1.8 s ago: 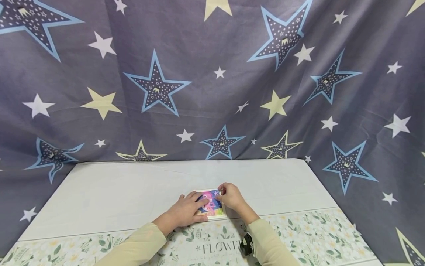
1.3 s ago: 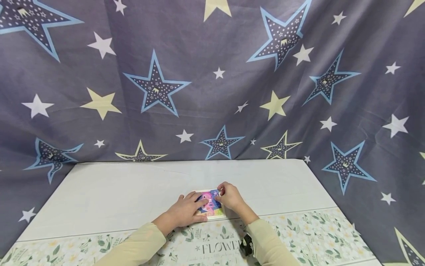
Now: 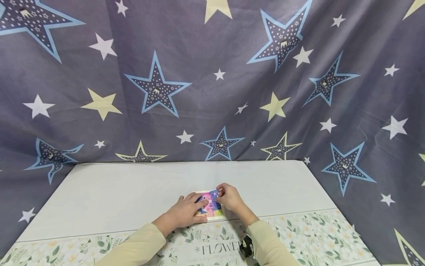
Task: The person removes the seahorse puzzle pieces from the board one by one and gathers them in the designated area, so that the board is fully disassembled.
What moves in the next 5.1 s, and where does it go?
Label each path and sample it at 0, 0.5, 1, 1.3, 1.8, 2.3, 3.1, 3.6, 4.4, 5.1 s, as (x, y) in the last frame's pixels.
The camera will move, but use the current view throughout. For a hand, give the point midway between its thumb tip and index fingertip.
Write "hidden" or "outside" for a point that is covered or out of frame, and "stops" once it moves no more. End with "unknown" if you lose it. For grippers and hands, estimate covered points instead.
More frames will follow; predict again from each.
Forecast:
blue corner puzzle piece: (215, 194) (216, 194) (215, 194) (216, 194) (218, 192) (223, 192) (231, 190) (238, 189) (252, 189) (261, 188)
right hand: (212, 194) (211, 194) (212, 194) (213, 193) (216, 192) (219, 191) (228, 190) (235, 189) (249, 189) (258, 188)

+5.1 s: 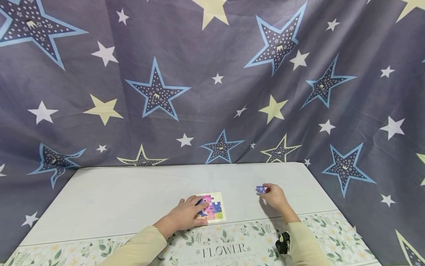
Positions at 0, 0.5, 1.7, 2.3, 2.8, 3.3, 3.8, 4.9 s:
right hand: (258, 190) (261, 190) (264, 190) (264, 190) (263, 190) (263, 189) (257, 187) (218, 195)

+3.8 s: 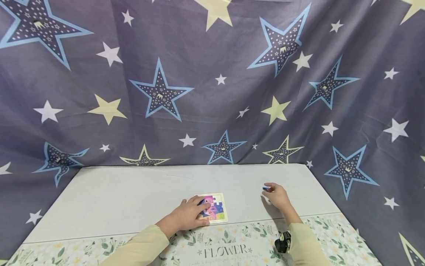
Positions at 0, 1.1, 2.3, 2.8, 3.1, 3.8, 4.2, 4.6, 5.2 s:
right hand: (259, 187) (220, 195) (209, 200) stops

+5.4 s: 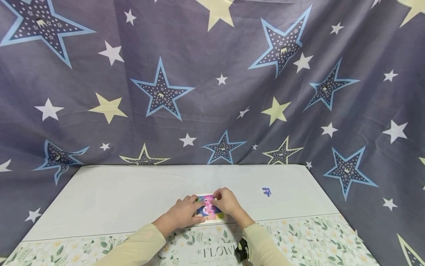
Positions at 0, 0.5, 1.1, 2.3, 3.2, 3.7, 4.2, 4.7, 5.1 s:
pink seahorse head puzzle piece: (209, 199) (209, 199) (209, 197) (213, 196) (217, 194) (222, 193) (226, 193) (231, 192) (233, 191)
right hand: (208, 199) (208, 199) (208, 198) (212, 196) (216, 194) (221, 193) (226, 193) (229, 192) (232, 192)

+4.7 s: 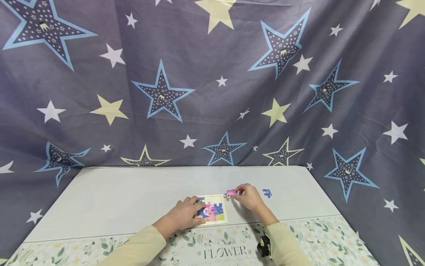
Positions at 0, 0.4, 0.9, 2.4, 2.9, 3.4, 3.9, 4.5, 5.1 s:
pink seahorse head puzzle piece: (231, 193) (234, 193) (238, 193) (252, 193) (257, 193) (260, 194) (259, 194) (254, 194) (254, 193)
right hand: (230, 193) (233, 193) (236, 193) (252, 194) (256, 194) (260, 195) (259, 194) (255, 193) (251, 194)

